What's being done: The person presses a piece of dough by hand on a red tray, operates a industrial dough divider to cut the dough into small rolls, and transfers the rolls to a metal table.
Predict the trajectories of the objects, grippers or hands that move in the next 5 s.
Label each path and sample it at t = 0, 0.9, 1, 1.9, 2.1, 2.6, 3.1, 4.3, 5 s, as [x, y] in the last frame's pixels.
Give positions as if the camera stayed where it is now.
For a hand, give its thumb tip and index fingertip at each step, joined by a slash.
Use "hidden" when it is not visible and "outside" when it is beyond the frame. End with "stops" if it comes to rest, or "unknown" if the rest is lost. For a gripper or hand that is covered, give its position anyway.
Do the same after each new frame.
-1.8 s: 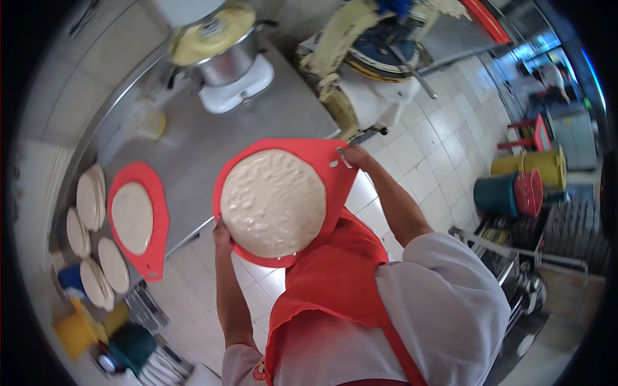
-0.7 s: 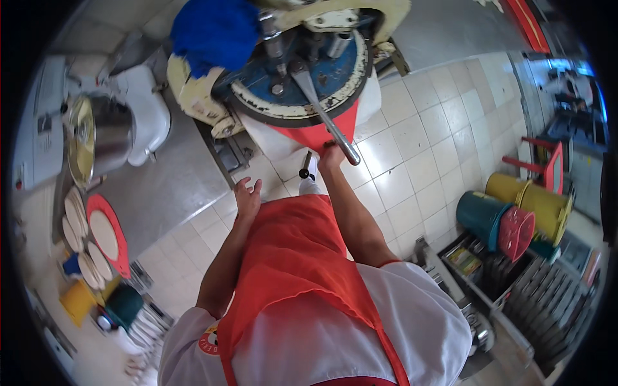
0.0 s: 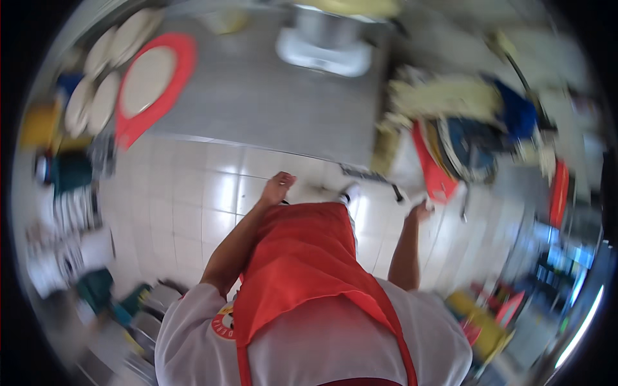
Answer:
red plastic tray: [153, 85] [153, 85] [153, 85] [153, 81] [152, 81] [167, 99] [162, 98] [170, 103] [158, 109]
round dough disc: [148, 81] [143, 87] [143, 85] [151, 75] [151, 76] [165, 94] [163, 93] [170, 105] [154, 109]
left hand: [294, 178]/[290, 178] [130, 85]/[125, 85] [136, 80]/[132, 80] [149, 58]/[145, 56] [145, 62]/[144, 58] [148, 111]/[155, 91] [146, 95]/[141, 90] [160, 86]/[156, 90] [153, 129]/[137, 127]
right hand: [423, 197]/[429, 205] [154, 63]/[163, 53] [149, 69]/[157, 62] [148, 88]/[159, 69] [153, 80]/[156, 62] [174, 113]/[184, 94] [174, 90]/[178, 73] [171, 103]/[173, 82] [159, 125]/[149, 121]

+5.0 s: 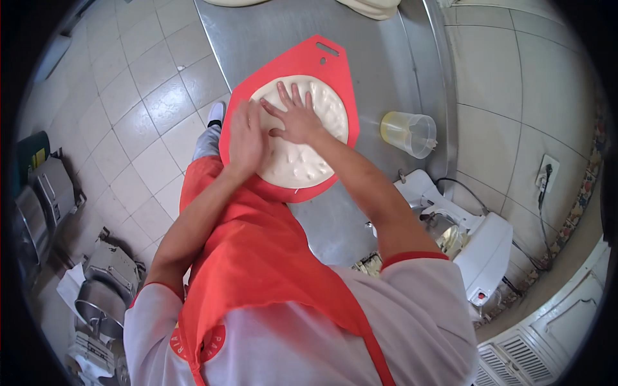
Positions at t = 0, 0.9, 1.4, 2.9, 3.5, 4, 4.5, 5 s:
red plastic tray: [293, 124] [290, 123] [290, 114] [282, 114] [283, 107] [285, 97] [290, 102] [291, 95]
round dough disc: [296, 131] [286, 123] [288, 113] [286, 113] [287, 99] [291, 90] [296, 94] [296, 87]
left hand: [268, 134]/[258, 107] [306, 83]/[311, 68] [299, 65]/[296, 47] [288, 110]/[305, 81] [278, 107]/[292, 79] [322, 91]/[333, 61] [316, 103]/[344, 86] [304, 80]/[311, 53]
right hand: [272, 130]/[267, 104] [265, 131]/[288, 106] [294, 113]/[305, 86] [317, 86]/[336, 74] [295, 121]/[318, 112] unknown

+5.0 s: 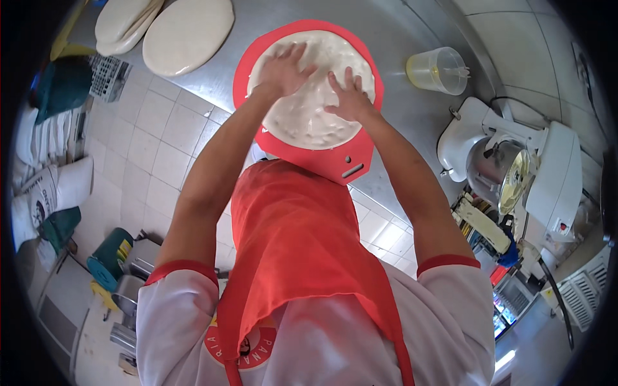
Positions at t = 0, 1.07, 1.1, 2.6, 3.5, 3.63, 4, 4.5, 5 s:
red plastic tray: [312, 96] [309, 101] [309, 100] [360, 99] [341, 97] [344, 97] [350, 99] [360, 108] [360, 112]
round dough disc: [311, 90] [309, 93] [308, 93] [352, 90] [328, 88] [335, 88] [330, 87] [344, 94] [344, 97]
left hand: [312, 81]/[302, 54] [295, 103]/[292, 78] [294, 106]/[291, 78] [358, 128]/[365, 95] [292, 171]/[299, 129] [291, 151]/[290, 106] [292, 148]/[302, 103] [331, 112]/[343, 81] [338, 95]/[352, 67]
right hand: [328, 108]/[331, 74] [311, 108]/[322, 90] [323, 112]/[338, 95] [334, 154]/[350, 140] [327, 155]/[342, 138] unknown

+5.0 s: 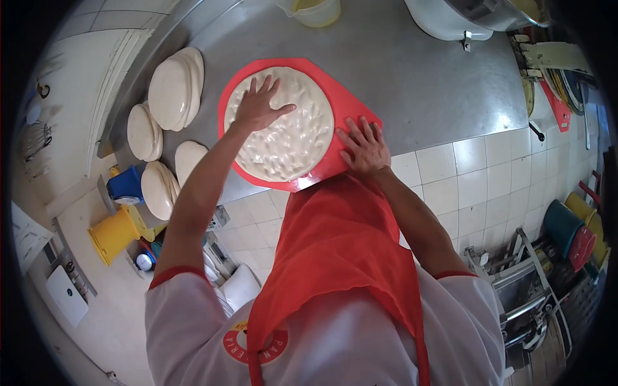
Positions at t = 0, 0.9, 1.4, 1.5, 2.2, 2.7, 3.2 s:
red plastic tray: [289, 124] [257, 145] [248, 151] [257, 142] [267, 136] [279, 140] [313, 144]
round dough disc: [279, 124] [268, 134] [259, 136] [265, 131] [273, 120] [279, 122] [291, 99]
left hand: [293, 114]/[279, 84] [285, 151]/[276, 132] [270, 151]/[253, 126] [278, 159]/[263, 130] [283, 115]/[282, 89] [300, 122]/[295, 92] [406, 154]/[411, 137]
right hand: [344, 151]/[340, 129] [306, 139]/[295, 114] [297, 122]/[305, 100] [346, 118]/[354, 96] [345, 148]/[359, 126] [350, 160]/[367, 142] [399, 190]/[402, 182]

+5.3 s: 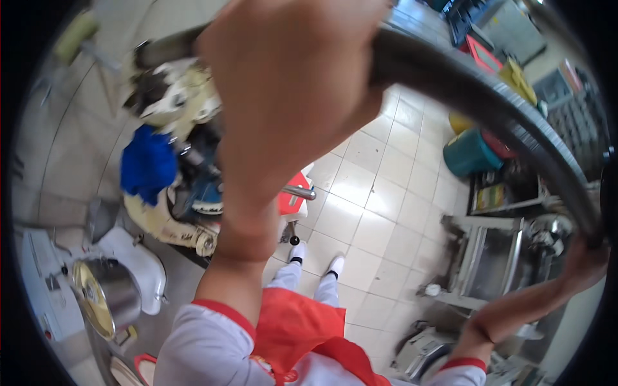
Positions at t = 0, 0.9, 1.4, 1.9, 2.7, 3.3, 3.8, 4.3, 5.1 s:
long steel press lever: [444, 75] [470, 111] [445, 113] [463, 61] [365, 111] [409, 94] [396, 106] [371, 116] [298, 167]
short chrome lever: [293, 191] [298, 149] [292, 154] [307, 163] stops
thin lever with black knob: [294, 233] [294, 233] [294, 233] [294, 231] [282, 248] stops
left hand: [368, 78]/[361, 68] [304, 146]/[297, 152] [317, 162]/[308, 166] [293, 245]/[289, 244] [279, 274]/[276, 271] stops
right hand: [571, 230]/[581, 223] [374, 246]/[376, 245] [366, 245]/[367, 242] [370, 240]/[374, 238] [372, 238]/[377, 237] [372, 237]/[378, 235] stops

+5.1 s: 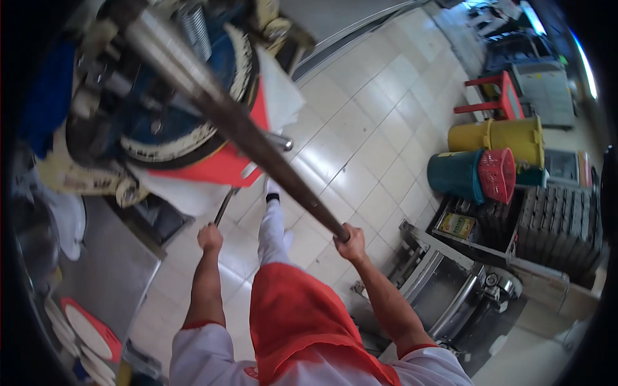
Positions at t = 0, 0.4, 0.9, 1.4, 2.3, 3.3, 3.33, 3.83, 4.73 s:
long steel press lever: [241, 130] [262, 129] [224, 144] [222, 145] [228, 141] stops

